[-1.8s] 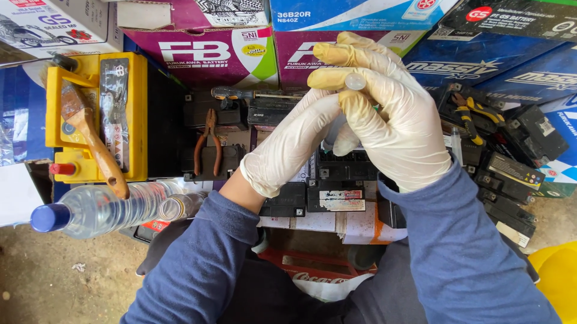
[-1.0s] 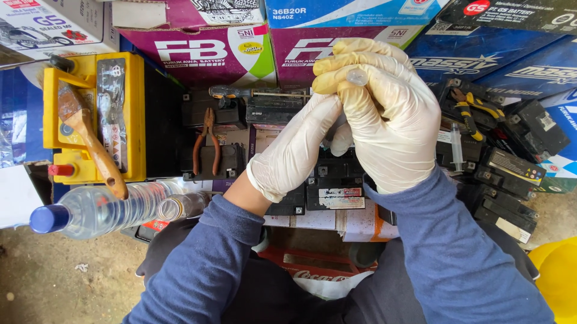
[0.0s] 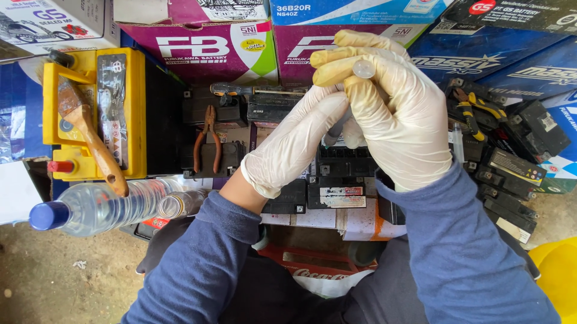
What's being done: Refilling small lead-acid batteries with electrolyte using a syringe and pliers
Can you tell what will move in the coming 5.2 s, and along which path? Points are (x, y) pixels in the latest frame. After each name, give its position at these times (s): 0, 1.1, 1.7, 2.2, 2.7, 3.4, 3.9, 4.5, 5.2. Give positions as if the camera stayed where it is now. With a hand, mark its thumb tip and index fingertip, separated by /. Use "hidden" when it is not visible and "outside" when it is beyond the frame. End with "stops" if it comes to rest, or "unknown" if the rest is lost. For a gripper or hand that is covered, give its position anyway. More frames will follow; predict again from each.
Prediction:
clear plastic syringe with needle: (346, 108) (351, 100) (356, 100) (356, 100) (355, 101) (360, 98) (360, 97) (359, 95) (357, 92)
left hand: (342, 99)/(363, 89) (340, 99)/(363, 69) (345, 99)/(359, 111) (344, 99)/(368, 101) (342, 100)/(367, 106) (345, 101)/(356, 120) (345, 101)/(351, 121) (345, 104)/(360, 119) (346, 99)/(360, 100)
right hand: (353, 84)/(322, 77) (364, 57)/(335, 68) (372, 54)/(341, 63) (371, 55)/(342, 65) (370, 56)/(339, 68) (379, 43)/(342, 61) (378, 43)/(341, 62) (377, 36)/(341, 56) (375, 48)/(334, 46)

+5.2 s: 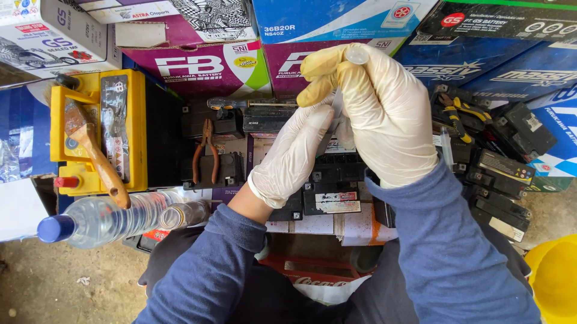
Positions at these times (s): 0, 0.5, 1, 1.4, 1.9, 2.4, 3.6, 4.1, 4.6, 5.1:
clear plastic syringe with needle: (338, 103) (339, 105) (339, 103) (340, 103) (344, 98) (344, 99) (344, 99) (344, 100) (347, 101) (347, 96)
left hand: (329, 110)/(343, 111) (325, 115)/(331, 77) (324, 114)/(332, 77) (325, 114)/(334, 77) (328, 117)/(349, 96) (330, 119)/(349, 94) (326, 121)/(343, 97) (327, 120)/(345, 99) (329, 118)/(350, 102) (326, 109)/(349, 116)
right hand: (346, 65)/(313, 63) (352, 60)/(314, 68) (351, 59)/(314, 68) (351, 54)/(318, 64) (358, 45)/(326, 52) (358, 46)/(325, 56) (357, 45)/(323, 55) (356, 46)/(323, 58) (362, 48)/(327, 59) (366, 130)/(345, 70)

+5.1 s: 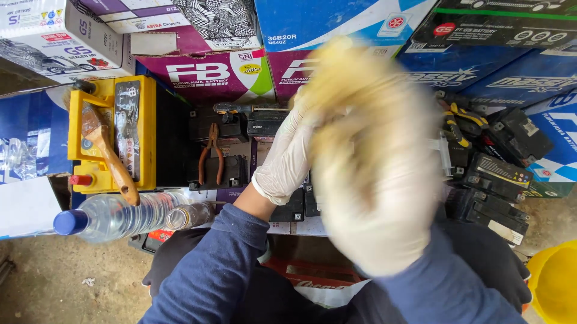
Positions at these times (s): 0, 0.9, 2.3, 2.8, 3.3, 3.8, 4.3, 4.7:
clear plastic syringe with needle: (340, 98) (339, 89) outside outside outside outside outside outside
left hand: (319, 109)/(341, 116) (311, 106)/(340, 87) outside outside outside outside outside outside
right hand: (352, 125)/(330, 72) (263, 184)/(280, 55) outside outside (569, 321)/outside (566, 310)/outside (570, 305)/outside (559, 299)/outside

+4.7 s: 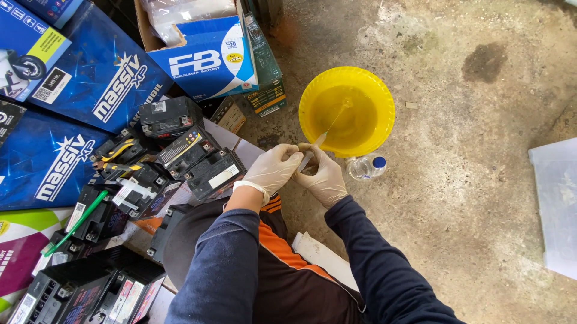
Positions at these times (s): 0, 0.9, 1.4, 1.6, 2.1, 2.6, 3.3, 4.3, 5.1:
clear plastic syringe with needle: (311, 152) (308, 148) (306, 151) (307, 150) (303, 147) (300, 150) (310, 148) (312, 138) (313, 137)
left hand: (299, 153)/(297, 151) (297, 152)/(298, 153) (289, 140)/(289, 146) (289, 142)/(289, 147) (296, 163)/(291, 150) (296, 154)/(290, 140) (306, 153)/(305, 142) (307, 117)/(311, 133) (314, 126)/(316, 121)
right hand: (289, 171)/(300, 146) (280, 168)/(291, 144) (283, 160)/(292, 146) (283, 159)/(292, 145) (276, 174)/(286, 141) (283, 165)/(303, 151) (290, 168)/(304, 161) (307, 142)/(306, 132) (315, 151)/(311, 144)

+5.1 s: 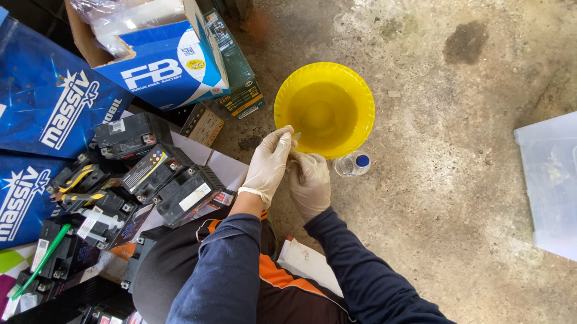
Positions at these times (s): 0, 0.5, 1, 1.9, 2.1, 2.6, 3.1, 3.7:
left hand: (290, 134)/(293, 127) (267, 122)/(288, 126) (262, 123)/(281, 130) (263, 126)/(289, 131) (255, 126)/(286, 132) (250, 120)/(280, 132) (251, 121)/(272, 136) (249, 119)/(270, 141)
right hand: (294, 161)/(288, 155) (303, 166)/(303, 159) (299, 166)/(302, 153) (291, 144)/(291, 147) (287, 146)/(286, 150) (300, 157)/(284, 156) (300, 163)/(286, 164) (309, 163)/(291, 165)

